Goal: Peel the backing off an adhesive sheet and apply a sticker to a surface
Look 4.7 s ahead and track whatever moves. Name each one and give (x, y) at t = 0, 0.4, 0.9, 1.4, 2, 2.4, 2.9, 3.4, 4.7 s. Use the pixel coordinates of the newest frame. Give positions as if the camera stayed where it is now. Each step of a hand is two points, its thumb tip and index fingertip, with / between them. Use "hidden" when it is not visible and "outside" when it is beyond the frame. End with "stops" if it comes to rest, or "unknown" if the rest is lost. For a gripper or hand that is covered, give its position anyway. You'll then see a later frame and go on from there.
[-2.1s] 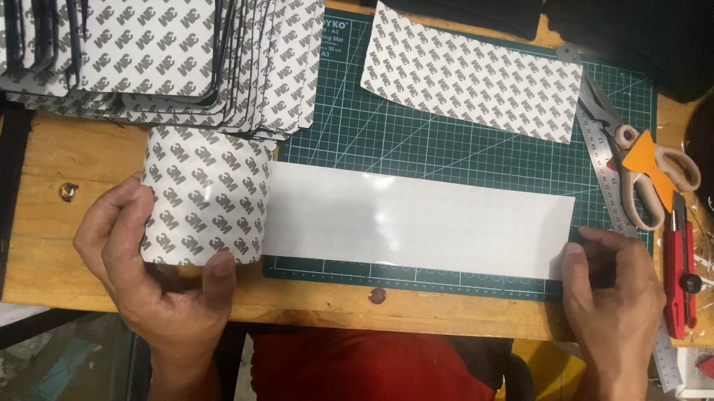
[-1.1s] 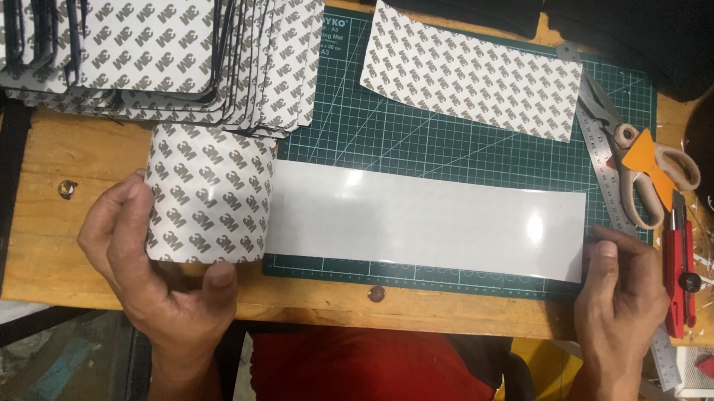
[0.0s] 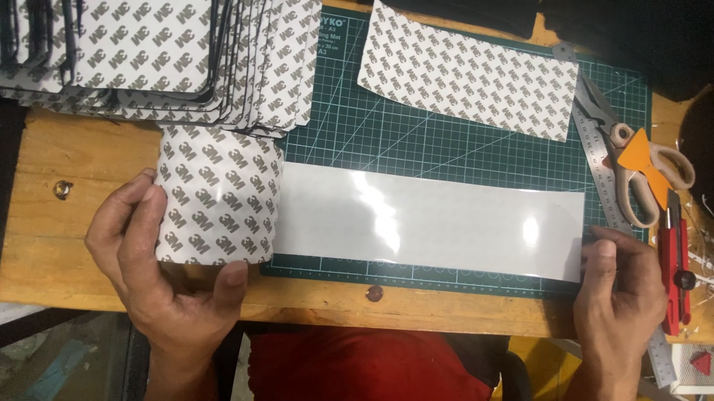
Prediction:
roll of 3M double-sided tape: (218, 197) (226, 198) (233, 201) stops
3M adhesive sheet: (469, 75) (469, 75) (469, 75) (469, 75) (471, 75) (490, 76) outside (549, 42) (478, 30)
left hand: (237, 264)/(154, 193) (244, 265)/(163, 194) (243, 265)/(169, 195) (242, 265)/(175, 195) (215, 292)/(139, 182) (381, 326)/(295, 176) (592, 211)/(580, 156) (593, 168)/(600, 117) (550, 162)/(541, 134)
right hand: (608, 244)/(601, 232) (623, 242)/(616, 229) (634, 213)/(644, 200) (599, 130)/(611, 112) (534, 111)/(564, 50) (558, 104)/(594, 36) (713, 53)/outside (582, 123)/(600, 82) (567, 156)/(540, 128)

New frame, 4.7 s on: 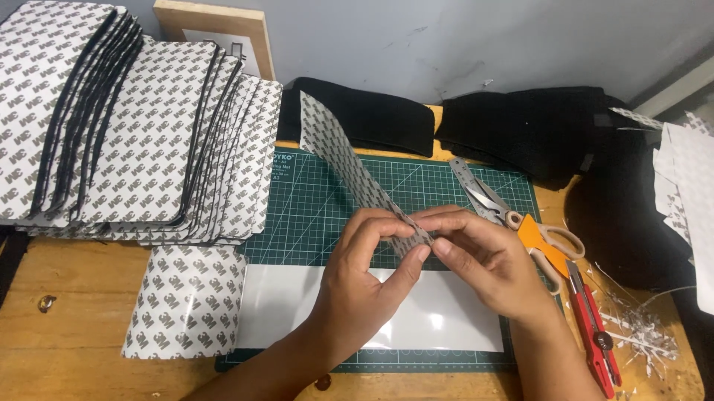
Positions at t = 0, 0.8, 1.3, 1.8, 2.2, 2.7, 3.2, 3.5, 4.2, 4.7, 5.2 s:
3M adhesive sheet: (355, 173) (348, 177) (386, 203) (339, 163) (400, 184) (398, 179) (374, 177) (374, 165) (406, 171) (409, 160) (410, 158)
left hand: (422, 252)/(412, 233) (415, 245)/(409, 238) (333, 191)/(350, 192) (360, 220)/(337, 185) (390, 220)/(429, 197) (413, 248)/(411, 185) (432, 238)/(432, 200) (430, 232)/(428, 199) (402, 230)/(410, 211) (399, 227)/(404, 214) (393, 220)/(404, 207)
right hand: (437, 247)/(416, 228) (440, 239)/(416, 232) (513, 229)/(494, 226) (473, 220)/(468, 185) (473, 274)/(460, 192) (477, 225)/(456, 199) (459, 217)/(451, 205) (463, 221)/(459, 213) (422, 249)/(425, 215) (418, 241)/(423, 210) (411, 245)/(418, 207)

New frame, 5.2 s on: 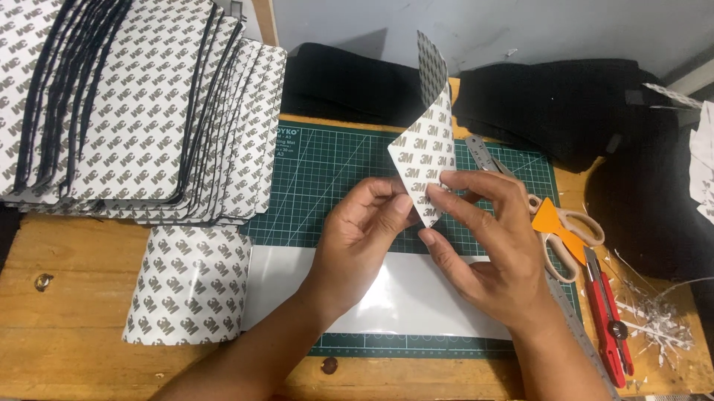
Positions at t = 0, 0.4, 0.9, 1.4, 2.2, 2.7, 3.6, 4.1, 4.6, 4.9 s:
3M adhesive sheet: (427, 136) (426, 135) (444, 122) (437, 124) (420, 136) (414, 141) (443, 154) (421, 212) (384, 153) (389, 166)
left hand: (405, 204)/(417, 190) (404, 206)/(415, 191) (425, 233)/(435, 187) (432, 241)/(432, 191) (432, 238)/(432, 189) (421, 222)/(423, 190) (433, 236)/(441, 222) (347, 184)/(393, 171) (358, 183)/(335, 149) (403, 210)/(397, 175)
right hand: (424, 231)/(435, 190) (434, 230)/(433, 193) (440, 223)/(451, 185) (448, 219)/(450, 185) (454, 223)/(450, 187) (434, 232)/(434, 195) (461, 247)/(471, 165) (473, 245)/(447, 212) (580, 182)/(588, 124) (411, 243)/(412, 188)

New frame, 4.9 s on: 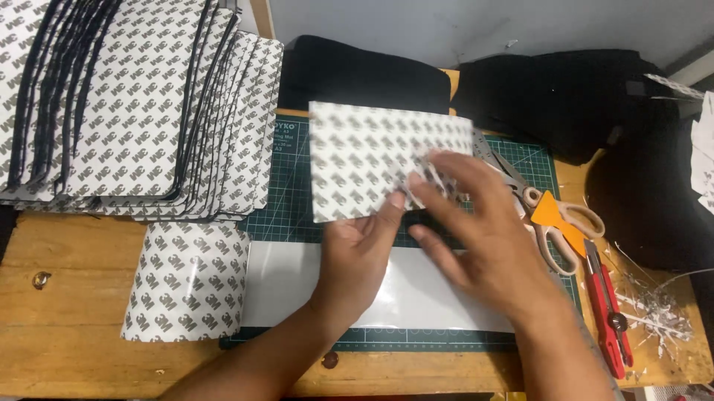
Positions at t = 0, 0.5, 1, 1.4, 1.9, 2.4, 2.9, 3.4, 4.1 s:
3M adhesive sheet: (388, 158) (400, 145) (433, 156) (427, 155) (412, 166) (414, 170) (416, 164) (434, 146) (436, 145)
left hand: (402, 203)/(396, 167) (392, 206)/(386, 172) (446, 262)/(420, 171) (436, 236)/(428, 196) (436, 232)/(434, 193) (440, 234)/(441, 190) (455, 255)/(438, 192) (423, 226)/(428, 183) (414, 207)/(423, 196)
right hand: (410, 236)/(411, 180) (436, 215)/(424, 175) (434, 237)/(436, 203) (449, 225)/(441, 199) (453, 222)/(444, 205) (459, 215)/(450, 197) (466, 214)/(450, 192) (434, 227)/(432, 192) (441, 223)/(441, 194)

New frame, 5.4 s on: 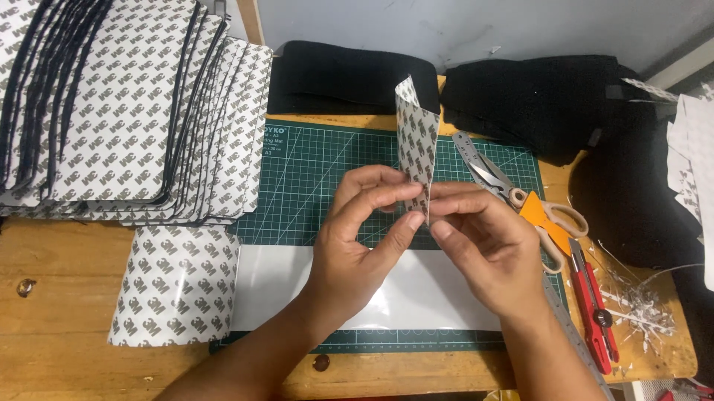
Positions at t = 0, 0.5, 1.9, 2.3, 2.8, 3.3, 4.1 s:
3M adhesive sheet: (416, 145) (425, 145) (468, 142) (467, 145) (450, 154) (454, 160) (504, 121)
3M printed backing paper: hidden hidden hidden hidden (419, 187) (412, 178) (398, 116)
left hand: (415, 220)/(417, 188) (416, 221)/(423, 190) (415, 230)/(408, 167) (411, 219)/(420, 203) (395, 206)/(404, 194) (384, 196)/(388, 184) (343, 153)/(346, 145)
right hand: (438, 228)/(432, 211) (436, 220)/(432, 210) (441, 216)/(440, 214) (447, 216)/(446, 216) (457, 218)/(453, 215) (495, 200)/(493, 197) (554, 161)/(553, 158)

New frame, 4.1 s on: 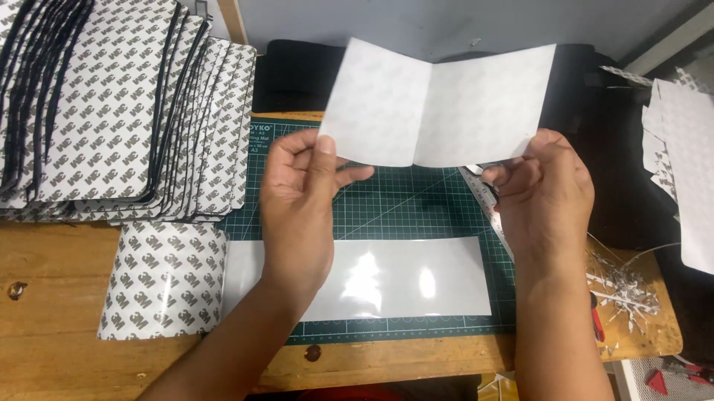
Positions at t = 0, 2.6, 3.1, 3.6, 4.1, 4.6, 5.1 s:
3M adhesive sheet: (483, 109) (391, 147) (455, 141) (438, 157) (363, 139) (357, 140) (356, 143)
3M printed backing paper: (376, 106) hidden (588, 67) stops
right hand: (532, 146)/(531, 143) (506, 145)/(500, 154) (510, 148)/(513, 157) (523, 148)/(521, 147) (518, 146)/(517, 149) (514, 152)/(514, 150) (513, 151)/(513, 161)

